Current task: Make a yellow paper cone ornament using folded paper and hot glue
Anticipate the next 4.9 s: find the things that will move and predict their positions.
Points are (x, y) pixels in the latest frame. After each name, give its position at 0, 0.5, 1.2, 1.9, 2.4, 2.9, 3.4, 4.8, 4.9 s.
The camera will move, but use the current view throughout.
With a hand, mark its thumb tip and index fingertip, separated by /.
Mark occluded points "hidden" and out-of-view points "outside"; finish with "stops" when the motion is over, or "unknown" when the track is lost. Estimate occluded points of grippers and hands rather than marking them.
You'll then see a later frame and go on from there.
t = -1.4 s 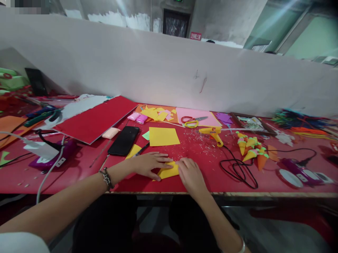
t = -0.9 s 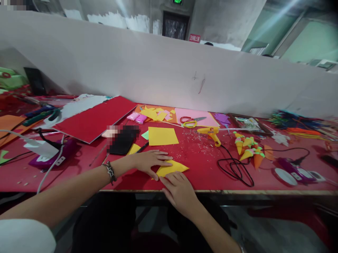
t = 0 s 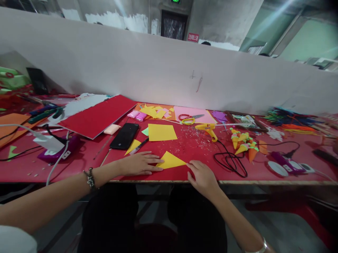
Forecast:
yellow folded paper triangle: (170, 161) (170, 161) (169, 163) (165, 165) (172, 139) (169, 139) (166, 141) (170, 141) (171, 138)
left hand: (152, 175)/(164, 171) (148, 180)/(160, 171) (141, 176)/(152, 174) (148, 161)/(153, 153) (169, 139)/(168, 146) (169, 143)/(167, 132) (166, 147)/(165, 132) (166, 140)/(164, 145) (166, 140)/(165, 144)
right hand: (190, 172)/(186, 164) (163, 188)/(161, 169) (186, 171)/(189, 164) (178, 170)/(174, 168) (177, 143)/(179, 132) (166, 149)/(174, 133) (167, 148)/(170, 136) (179, 144)/(179, 147) (180, 143)/(182, 142)

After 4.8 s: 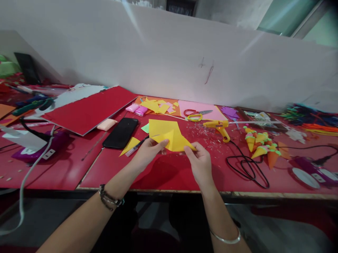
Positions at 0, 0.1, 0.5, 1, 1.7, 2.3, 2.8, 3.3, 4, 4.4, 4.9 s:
yellow folded paper triangle: (174, 141) (175, 137) (177, 138) (177, 137) (173, 144) (172, 148) (170, 145) (170, 147) (171, 147) (172, 137) (177, 147)
left hand: (170, 141)/(167, 145) (169, 140)/(168, 144) (170, 141)/(170, 139) (173, 144)/(170, 150) (168, 148)/(169, 152) (173, 150)/(172, 151) (172, 147)/(172, 149) (174, 148)/(175, 147) (175, 149)/(175, 150) (170, 143)/(163, 152) (174, 152)/(163, 158)
right hand: (186, 146)/(186, 149) (187, 145)/(189, 143) (178, 147)/(176, 146) (178, 146)/(175, 147) (173, 151)/(170, 147) (171, 154)/(168, 149) (180, 146)/(179, 147) (182, 145)/(179, 154) (188, 143)/(185, 148) (189, 144)/(186, 148) (179, 149)/(177, 154)

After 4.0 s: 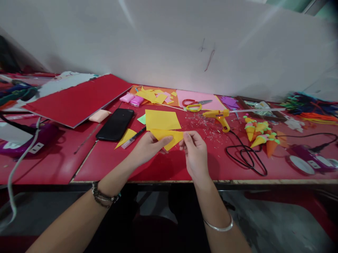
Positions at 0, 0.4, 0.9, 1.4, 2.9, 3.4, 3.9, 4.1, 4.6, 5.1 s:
yellow folded paper triangle: (169, 138) (170, 126) (175, 137) (175, 135) (167, 140) (168, 141) (176, 142) stops
left hand: (173, 139)/(174, 140) (168, 133)/(161, 143) (172, 143)/(160, 149) (171, 141)/(161, 149) (163, 136)/(159, 147) (163, 137)/(160, 148) (170, 140)/(162, 153) (173, 144)/(162, 155) (171, 142)/(163, 156) (170, 139)/(160, 150)
right hand: (187, 133)/(184, 138) (188, 134)/(185, 138) (177, 139)/(175, 144) (179, 138)/(177, 145) (172, 148)/(167, 139) (173, 146)/(169, 142) (176, 140)/(176, 141) (177, 139)/(180, 133) (177, 140)/(172, 146) (178, 139)/(172, 148)

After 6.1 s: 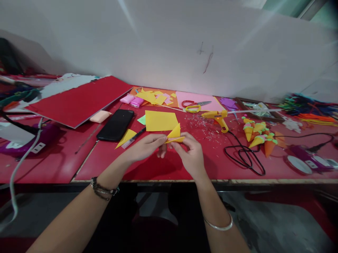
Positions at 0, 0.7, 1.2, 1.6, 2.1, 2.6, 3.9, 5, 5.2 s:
yellow folded paper triangle: (175, 134) (176, 135) (180, 140) (178, 143) (177, 136) (177, 133) (173, 137) hidden hidden
yellow square paper sheet: (161, 121) (161, 121) (161, 121) (161, 121) (161, 121) (161, 121) (153, 113) (171, 134) (183, 139)
left hand: (168, 138)/(166, 153) (173, 143)/(170, 153) (172, 149)/(169, 158) (173, 150)/(170, 160) (172, 144)/(170, 155) (172, 139)/(169, 152) (145, 122)/(147, 115) (147, 133)/(149, 121) (162, 144)/(166, 136)
right hand: (174, 142)/(170, 143) (177, 139)/(181, 132) (172, 144)/(172, 145) (179, 137)/(175, 147) (177, 137)/(175, 143) (176, 138)/(175, 144) (178, 140)/(175, 149) (184, 139)/(182, 130) (195, 142)/(199, 126)

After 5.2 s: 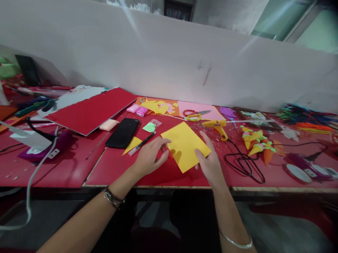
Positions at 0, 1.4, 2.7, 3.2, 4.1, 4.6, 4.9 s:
yellow square paper sheet: (185, 146) (185, 162) (182, 159) (183, 158) (183, 159) (187, 158) (186, 158)
left hand: (167, 151)/(170, 144) (176, 175)/(182, 155) (181, 177)/(182, 149) (179, 177)/(181, 153) (175, 182)/(182, 162) (175, 181)/(182, 162) unknown
right hand: (197, 150)/(200, 135) (192, 169)/(190, 173) (182, 156)/(186, 159) (181, 156)/(185, 159) (183, 155)/(186, 157) (184, 186)/(176, 179) (193, 179)/(187, 174)

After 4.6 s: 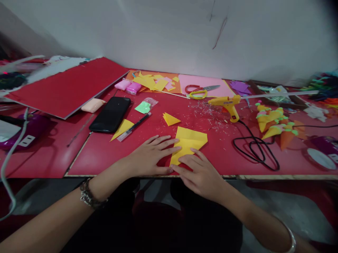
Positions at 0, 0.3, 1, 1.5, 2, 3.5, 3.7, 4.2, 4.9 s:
yellow square paper sheet: (186, 145) (186, 144) (186, 146) (182, 164) (178, 163) (175, 154) (176, 154) (171, 155) (173, 155)
right hand: (183, 176)/(173, 168) (193, 169)/(186, 162) (199, 165)/(193, 148) (191, 193)/(181, 163) (191, 179)/(180, 168) (180, 159)/(190, 163) (180, 158)/(190, 163) (180, 164)/(166, 157) (208, 174)/(187, 166)

